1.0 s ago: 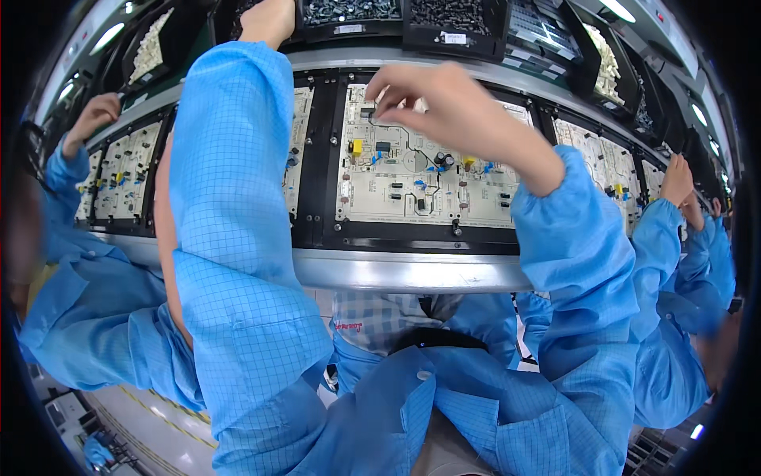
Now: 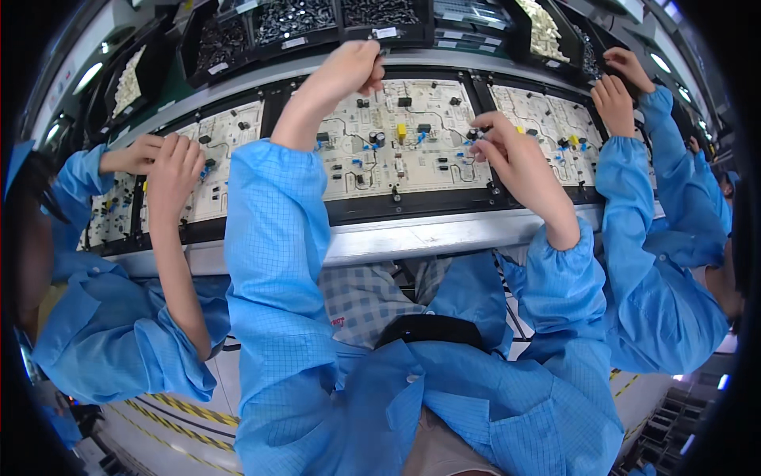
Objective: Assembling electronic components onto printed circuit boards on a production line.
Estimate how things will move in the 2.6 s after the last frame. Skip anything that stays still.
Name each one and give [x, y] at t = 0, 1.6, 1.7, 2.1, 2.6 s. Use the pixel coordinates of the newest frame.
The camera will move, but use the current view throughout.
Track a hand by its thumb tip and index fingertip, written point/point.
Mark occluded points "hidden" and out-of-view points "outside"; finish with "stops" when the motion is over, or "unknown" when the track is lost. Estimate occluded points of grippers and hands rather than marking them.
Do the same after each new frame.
small black cylindrical capacitor: hidden [382, 83] [384, 85] [382, 114] [379, 118]
left hand: [379, 46]/[379, 70] [380, 81]/[387, 76] [379, 85]/[385, 79] [380, 114]/[385, 105] [367, 119]/[374, 112]
right hand: [483, 146]/[480, 133] [473, 180]/[472, 166] [472, 181]/[471, 167] [472, 180]/[468, 168] [450, 60]/[454, 49]

